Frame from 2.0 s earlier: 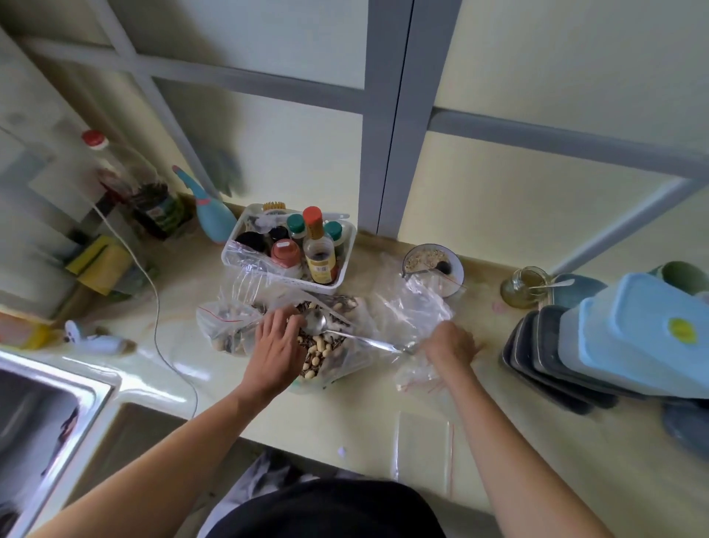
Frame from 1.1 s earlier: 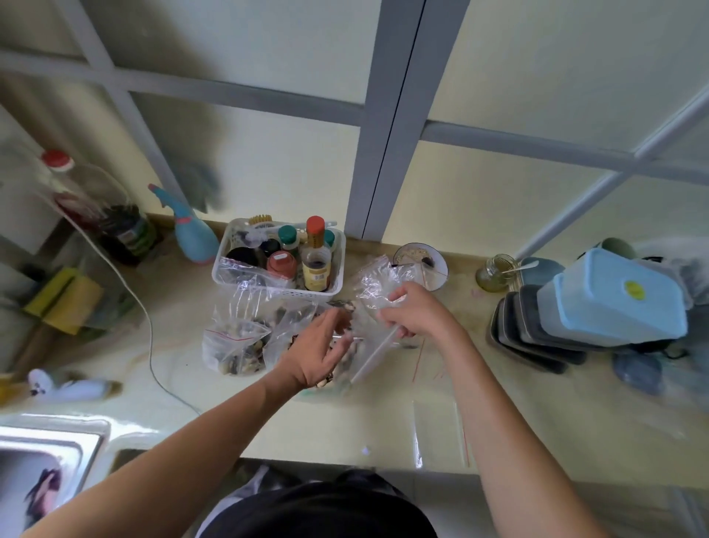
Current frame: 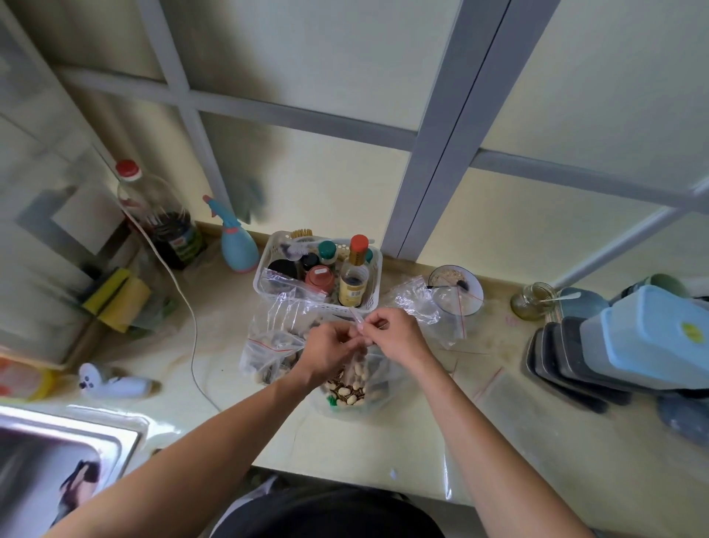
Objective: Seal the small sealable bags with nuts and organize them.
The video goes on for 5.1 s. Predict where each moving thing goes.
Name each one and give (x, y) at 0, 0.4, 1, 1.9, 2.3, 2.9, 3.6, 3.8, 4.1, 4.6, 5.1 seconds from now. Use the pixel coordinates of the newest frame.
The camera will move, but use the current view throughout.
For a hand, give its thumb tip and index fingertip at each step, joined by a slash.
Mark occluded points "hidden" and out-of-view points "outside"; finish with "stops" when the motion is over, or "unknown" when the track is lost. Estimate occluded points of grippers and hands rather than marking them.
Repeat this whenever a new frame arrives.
long-handled metal spoon: (431, 369) (431, 369) (431, 369) (431, 369) (431, 369) (431, 369) hidden hidden hidden (395, 365) (404, 375)
small clear zip bag: (367, 349) (367, 357) (368, 359) (370, 372) (375, 363) (364, 360) (348, 335) (353, 350) (342, 391) (356, 393) (360, 394)
left hand: (369, 341)/(363, 349) (364, 342)/(365, 348) (364, 343)/(358, 351) (368, 360)/(351, 371) (346, 349)/(338, 358) (356, 338)/(347, 350) (350, 297)/(338, 284) (364, 315)/(351, 302) (368, 393)/(355, 355) (370, 385)/(357, 371) (364, 386)/(344, 371)
right hand: (358, 326)/(362, 329) (356, 331)/(358, 332) (358, 342)/(362, 343) (375, 349)/(369, 366) (410, 343)/(408, 356) (384, 354)/(375, 348) (351, 336)/(334, 309) (351, 349)/(333, 330) (373, 386)/(347, 382) (421, 372)/(435, 369) (423, 411)/(433, 408)

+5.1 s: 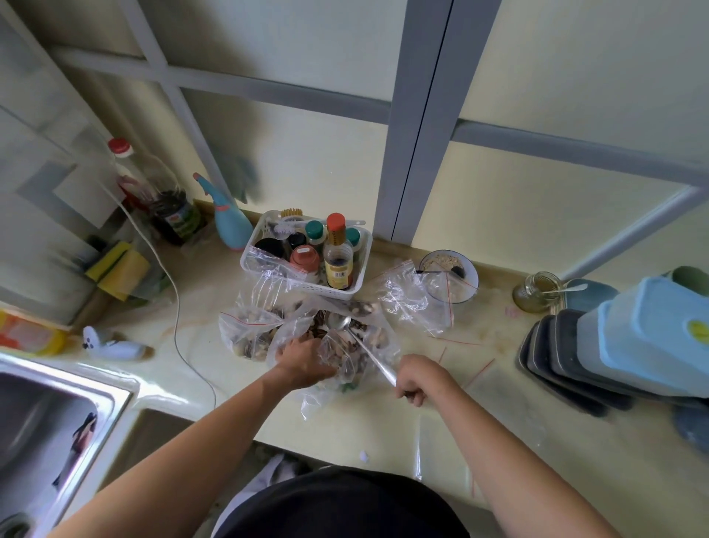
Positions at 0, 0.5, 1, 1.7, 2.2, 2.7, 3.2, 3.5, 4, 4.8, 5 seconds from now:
long-handled metal spoon: (374, 357) (351, 312) (328, 321) (335, 317) (377, 313) (388, 318) (375, 314) (352, 320) (357, 314) (362, 317) (346, 330)
small clear zip bag: (333, 374) (334, 371) (328, 373) (322, 368) (327, 366) (337, 364) (328, 362) (325, 356) (316, 342) (313, 337) (308, 334)
left hand: (337, 366)/(322, 350) (341, 349)/(321, 352) (327, 344)/(312, 346) (322, 349)/(307, 350) (327, 347)/(312, 348) (345, 341)/(329, 336) (340, 341)/(324, 322) (341, 341)/(325, 307) (325, 340)/(312, 302) (309, 339)/(301, 318) (307, 337)/(300, 316)
right hand: (398, 396)/(408, 394) (369, 306)/(367, 304) (332, 316)/(333, 319) (347, 310)/(336, 313) (403, 299)/(385, 310) (414, 288)/(399, 307) (393, 284)/(380, 305) (366, 310)/(353, 316) (386, 311)/(369, 312) (370, 314)/(359, 310) (355, 323)/(347, 321)

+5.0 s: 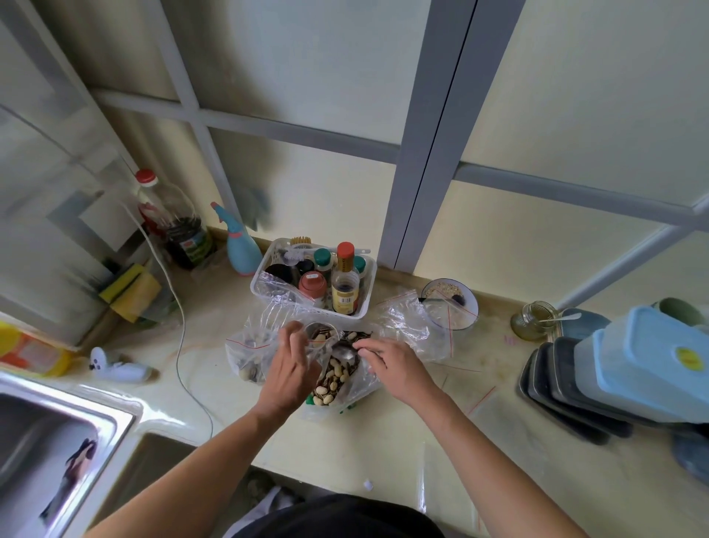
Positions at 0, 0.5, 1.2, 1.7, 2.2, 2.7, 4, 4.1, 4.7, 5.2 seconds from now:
long-handled metal spoon: (354, 354) (350, 361) (395, 353) (405, 336) (361, 357) (357, 337) (378, 338) (382, 334) (407, 324) (380, 330)
small clear zip bag: (317, 357) (314, 357) (322, 360) (337, 368) (336, 372) (324, 370) (322, 391) (322, 391) (344, 361) (341, 384)
left hand: (315, 361)/(310, 339) (312, 355)/(308, 335) (317, 360)/(317, 337) (326, 382)/(336, 350) (329, 370)/(329, 349) (330, 361)/(316, 344) (318, 385)/(314, 347) (316, 383)/(314, 344) (331, 346)/(319, 302) (325, 368)/(325, 341)
right hand: (364, 347)/(355, 344) (347, 346)/(356, 375) (418, 338)/(403, 348) (444, 313)/(425, 324) (354, 361)/(343, 360) (375, 343)/(364, 342) (392, 318)/(386, 335) (395, 313)/(393, 330) (413, 292)/(416, 310) (386, 314)/(387, 321)

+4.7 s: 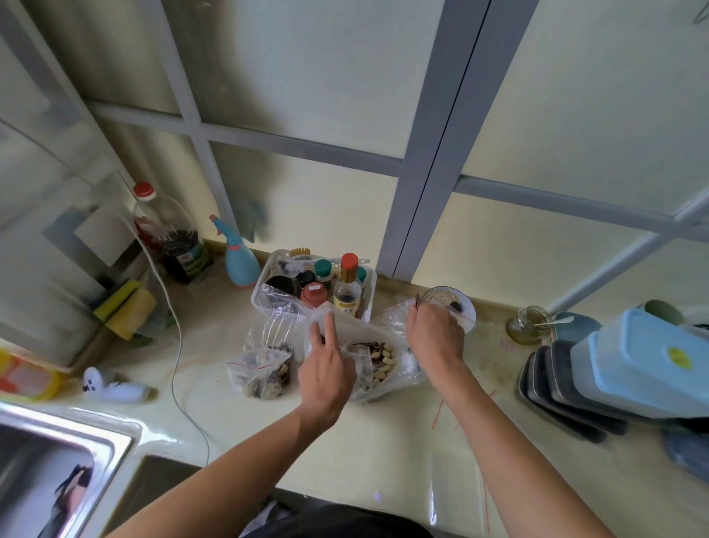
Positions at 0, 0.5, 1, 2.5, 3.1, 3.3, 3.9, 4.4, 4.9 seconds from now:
long-handled metal spoon: (413, 333) (387, 340) (362, 353) (382, 352) (382, 349) (368, 351) (361, 372) (377, 357) (397, 352)
small clear zip bag: (352, 372) (349, 395) (342, 398) (352, 392) (334, 381) (329, 372) (332, 374) (354, 393) (341, 386)
left hand: (339, 357)/(325, 313) (332, 380)/(330, 352) (329, 377)/(324, 364) (355, 375)/(338, 358) (323, 374)/(322, 364) (321, 363)/(323, 349) (326, 358)/(324, 355) (360, 370)/(351, 370) (342, 374)/(331, 366)
right hand: (419, 302)/(421, 319) (392, 323)/(392, 331) (361, 345)/(354, 360) (388, 355)/(380, 358) (391, 338)/(387, 349) (371, 342)/(371, 350) (372, 340)/(373, 351) (386, 351)/(374, 358) (420, 340)/(407, 347)

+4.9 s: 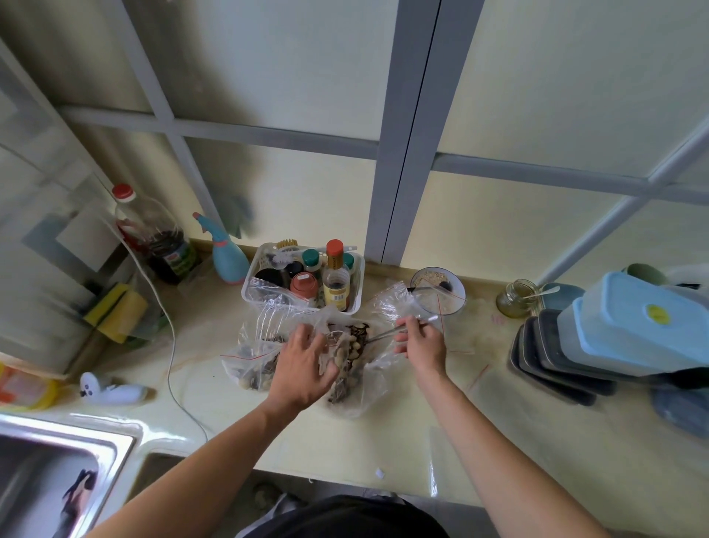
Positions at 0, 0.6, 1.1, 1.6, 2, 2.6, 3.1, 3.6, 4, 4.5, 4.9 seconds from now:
long-handled metal spoon: (388, 333) (418, 322) (392, 317) (379, 331) (385, 331) (423, 331) (410, 357) (406, 364) stops
small clear zip bag: (335, 369) (347, 376) (344, 379) (348, 379) (348, 379) (343, 382) (352, 385) (364, 367) (365, 359) (318, 364) (248, 382)
left hand: (334, 357)/(324, 351) (357, 360)/(355, 370) (343, 358)/(339, 351) (362, 352)/(358, 353) (362, 343)/(358, 346) (357, 363)/(347, 369) (377, 347)/(372, 355) (384, 317)/(373, 336) (384, 318)/(373, 330) (320, 320)/(317, 325) (260, 357)/(255, 355)
right hand: (409, 319)/(397, 327) (460, 298)/(438, 310) (423, 285)/(406, 303) (384, 314)/(378, 327) (406, 323)/(399, 332) (473, 328)/(463, 328) (439, 358)/(428, 354) (441, 371)/(438, 383) (382, 326)/(367, 298) (319, 335)/(314, 324) (260, 370)/(233, 313)

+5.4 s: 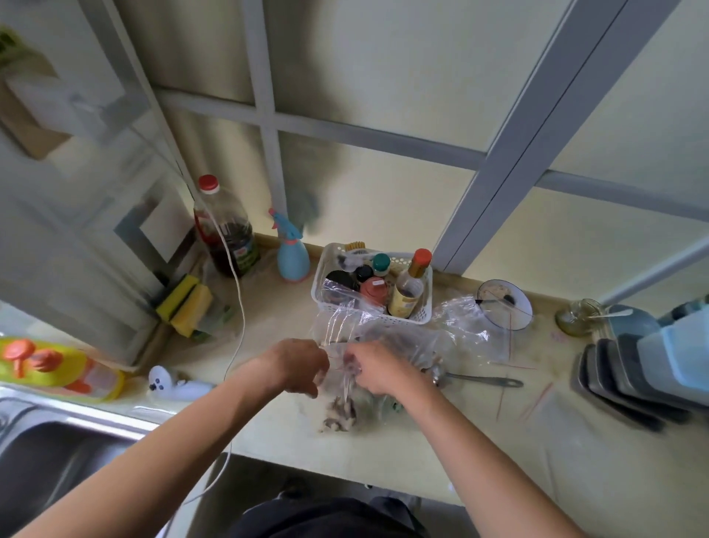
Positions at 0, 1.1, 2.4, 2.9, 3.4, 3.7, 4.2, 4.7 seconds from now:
small clear zip bag: (340, 397) (296, 377) stops
small clear zip bag: (476, 329) (480, 326) (482, 364) (462, 379) (469, 376) stops
left hand: (317, 388)/(318, 376) (402, 348)/(416, 336) (490, 355)/(494, 378) (466, 372)/(471, 386) (476, 370)/(477, 384) (489, 367)/(489, 390) (478, 376)/(480, 392) (473, 394)/(466, 400)
right hand: (361, 372)/(345, 358) (501, 346)/(498, 342) (489, 367)/(495, 369) (471, 380)/(480, 380) (482, 378)/(481, 373) (492, 377)/(492, 381) (488, 377)/(495, 381) (505, 388)/(494, 372)

